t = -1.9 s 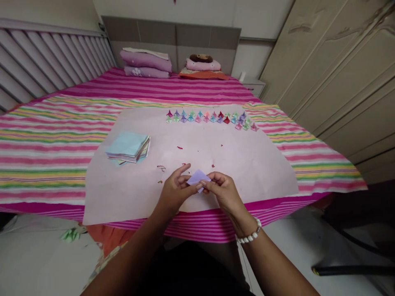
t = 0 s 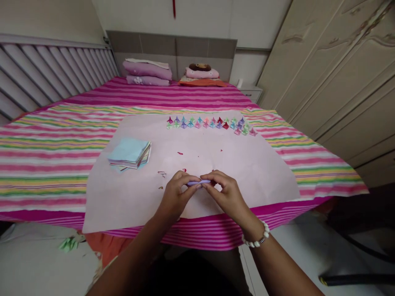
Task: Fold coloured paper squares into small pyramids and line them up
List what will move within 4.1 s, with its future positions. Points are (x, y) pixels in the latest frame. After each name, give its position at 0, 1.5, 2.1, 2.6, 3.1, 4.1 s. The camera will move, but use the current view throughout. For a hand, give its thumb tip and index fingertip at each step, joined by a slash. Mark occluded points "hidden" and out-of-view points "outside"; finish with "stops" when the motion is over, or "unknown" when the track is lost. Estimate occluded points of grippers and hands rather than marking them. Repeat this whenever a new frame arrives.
left hand: (200, 184)/(202, 181) (196, 186)/(192, 189) (196, 185)/(198, 190) (196, 185)/(197, 190) (196, 186)/(196, 190) (193, 186)/(197, 180)
right hand: (204, 182)/(199, 178) (199, 184)/(200, 185) (200, 181)/(201, 180) (202, 177)/(200, 184) (202, 181)/(201, 187) (201, 185)/(199, 183)

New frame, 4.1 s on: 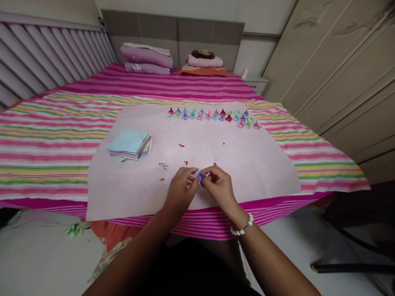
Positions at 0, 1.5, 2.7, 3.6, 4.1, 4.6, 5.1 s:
left hand: (195, 178)/(199, 172) (198, 172)/(196, 178) (199, 183)/(194, 179) (200, 182)/(197, 179) (197, 181)/(199, 179) (201, 181)/(197, 177) (199, 178)/(193, 165)
right hand: (203, 178)/(200, 176) (198, 181)/(200, 188) (202, 183)/(204, 177) (199, 182)/(201, 179) (203, 183)/(204, 182) (202, 182)/(202, 172) (201, 181)/(204, 162)

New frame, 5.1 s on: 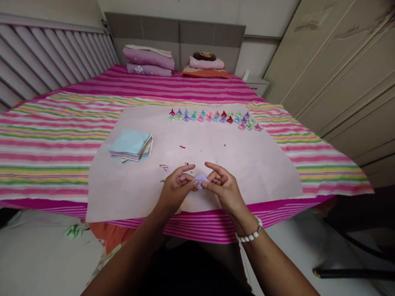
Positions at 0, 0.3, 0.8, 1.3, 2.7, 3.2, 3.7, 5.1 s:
lavender origami paper: (201, 179) (200, 180) (199, 176) (198, 175) (196, 179) (196, 177) (198, 180) (202, 162)
left hand: (200, 181)/(195, 167) (198, 178)/(191, 171) (197, 178)/(189, 178) (196, 180)/(193, 178) (194, 180)/(198, 180) (195, 178)/(199, 179) (197, 178)/(194, 182) (199, 162)/(201, 161)
right hand: (202, 183)/(205, 164) (205, 180)/(207, 161) (203, 178)/(204, 168) (199, 180)/(201, 178) (197, 182)/(201, 175) (199, 179)/(202, 181) (201, 173)/(203, 179) (204, 157)/(204, 164)

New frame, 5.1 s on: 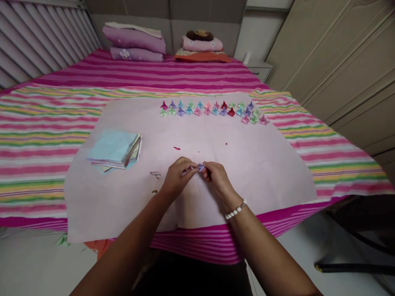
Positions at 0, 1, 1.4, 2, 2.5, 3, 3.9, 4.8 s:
lavender origami paper: (201, 168) (197, 162) (197, 162) (196, 161) (197, 160) (198, 160) (197, 159) (194, 159)
left hand: (197, 168)/(200, 167) (194, 161)/(195, 161) (193, 159)/(192, 158) (191, 161)/(193, 159) (195, 161)/(197, 161) (197, 162)/(199, 161) (195, 162)/(198, 161) (193, 162)/(193, 156)
right hand: (204, 162)/(203, 171) (203, 161)/(201, 162) (203, 161)/(202, 162) (206, 161)/(202, 162) (202, 161)/(199, 161) (202, 160)/(198, 160) stops

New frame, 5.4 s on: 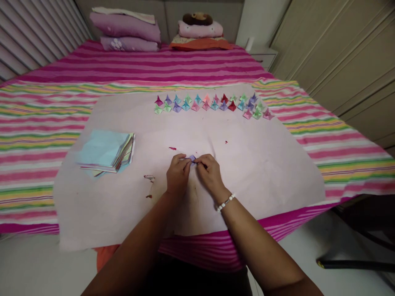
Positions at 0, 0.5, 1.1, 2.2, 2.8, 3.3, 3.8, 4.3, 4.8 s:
lavender origami paper: (193, 159) (192, 158) (193, 155) (238, 114) stops
left hand: (189, 162)/(192, 161) (190, 161)/(193, 160) (190, 158)/(188, 151) (173, 169)/(173, 164) (111, 159)/(107, 153) (117, 160)/(110, 154) (120, 160)/(109, 154) (119, 164)/(108, 154) (113, 170)/(112, 154)
right hand: (201, 163)/(192, 162) (199, 163)/(191, 162) (201, 158)/(197, 161) (240, 117)/(241, 112) unknown

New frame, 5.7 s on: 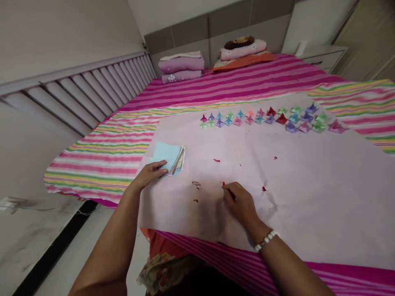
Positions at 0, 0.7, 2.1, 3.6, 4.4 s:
light blue paper square: (166, 155) (166, 154) (143, 147) (237, 215) (242, 229)
left hand: (169, 170)/(167, 162) (168, 172)/(167, 163) (141, 155)/(139, 160) (238, 206)/(240, 196) (243, 218)/(245, 206)
right hand: (227, 190)/(222, 189) (227, 189)/(222, 189) (227, 189)/(222, 189) (256, 215)/(251, 210) (272, 241)/(252, 233)

